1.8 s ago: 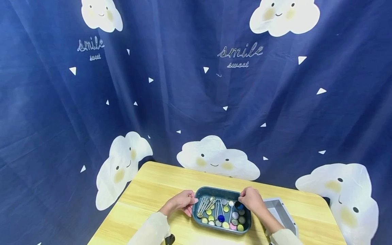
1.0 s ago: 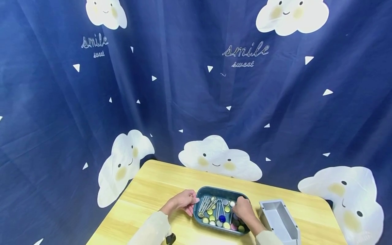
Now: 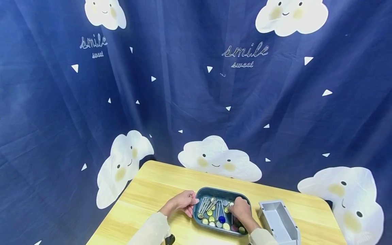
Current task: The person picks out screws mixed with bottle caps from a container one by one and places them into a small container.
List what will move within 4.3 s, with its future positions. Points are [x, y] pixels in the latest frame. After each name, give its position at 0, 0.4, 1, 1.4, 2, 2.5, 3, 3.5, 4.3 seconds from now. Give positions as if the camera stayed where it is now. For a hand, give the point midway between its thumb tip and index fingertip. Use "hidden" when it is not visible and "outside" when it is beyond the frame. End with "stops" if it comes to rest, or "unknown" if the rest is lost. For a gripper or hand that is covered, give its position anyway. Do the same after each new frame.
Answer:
long silver screw: [232, 216] [233, 213] [235, 204] [240, 201] [256, 204] [264, 209] [268, 213] [273, 214] [272, 218]
right hand: [232, 213] [232, 210] [234, 206] [240, 204] [256, 207] [264, 211] [271, 214] [273, 217] [274, 221]

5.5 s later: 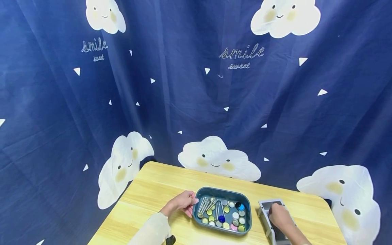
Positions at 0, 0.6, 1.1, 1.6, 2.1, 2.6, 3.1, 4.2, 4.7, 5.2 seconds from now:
long silver screw: [222, 209] [222, 209] [222, 209] [222, 209] [222, 209] [222, 209] [222, 209] [222, 209] [226, 206] [228, 203]
right hand: [272, 218] [269, 206] [258, 196] [242, 197] [230, 202] [223, 206] [221, 208] [223, 209] [227, 208] [230, 208]

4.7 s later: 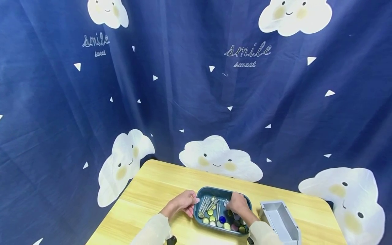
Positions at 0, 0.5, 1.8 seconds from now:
long silver screw: [228, 207] [230, 204] [254, 202]
right hand: [228, 208] [232, 209] [256, 207]

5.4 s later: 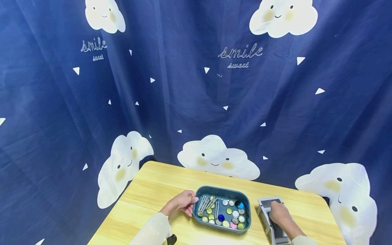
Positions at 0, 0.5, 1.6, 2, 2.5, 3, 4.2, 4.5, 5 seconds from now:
right hand: [275, 215] [272, 211] [243, 197] [232, 200] [226, 204] [222, 207] stops

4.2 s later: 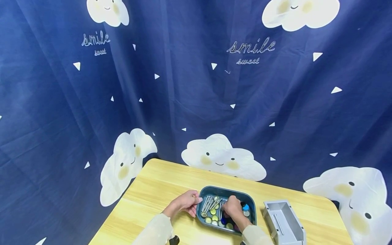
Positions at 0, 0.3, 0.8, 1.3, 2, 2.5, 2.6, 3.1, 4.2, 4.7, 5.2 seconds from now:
long silver screw: [221, 212] [222, 212] [225, 212] [229, 210] [233, 208] [237, 208] [238, 207] [242, 208] [258, 210] [268, 212] [276, 216]
right hand: [224, 211] [223, 211] [224, 210] [228, 208] [231, 207] [236, 208] [237, 208] [241, 208] [256, 210] [266, 212] [275, 215]

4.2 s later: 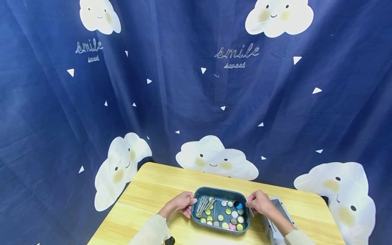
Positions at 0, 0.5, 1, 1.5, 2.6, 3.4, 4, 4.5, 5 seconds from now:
long silver screw: [250, 207] [259, 209] [267, 212] [272, 214] [271, 220] [271, 219] [272, 220] stops
right hand: [249, 207] [258, 209] [266, 212] [270, 214] [272, 220] [271, 222] [273, 222] [272, 217] [268, 208]

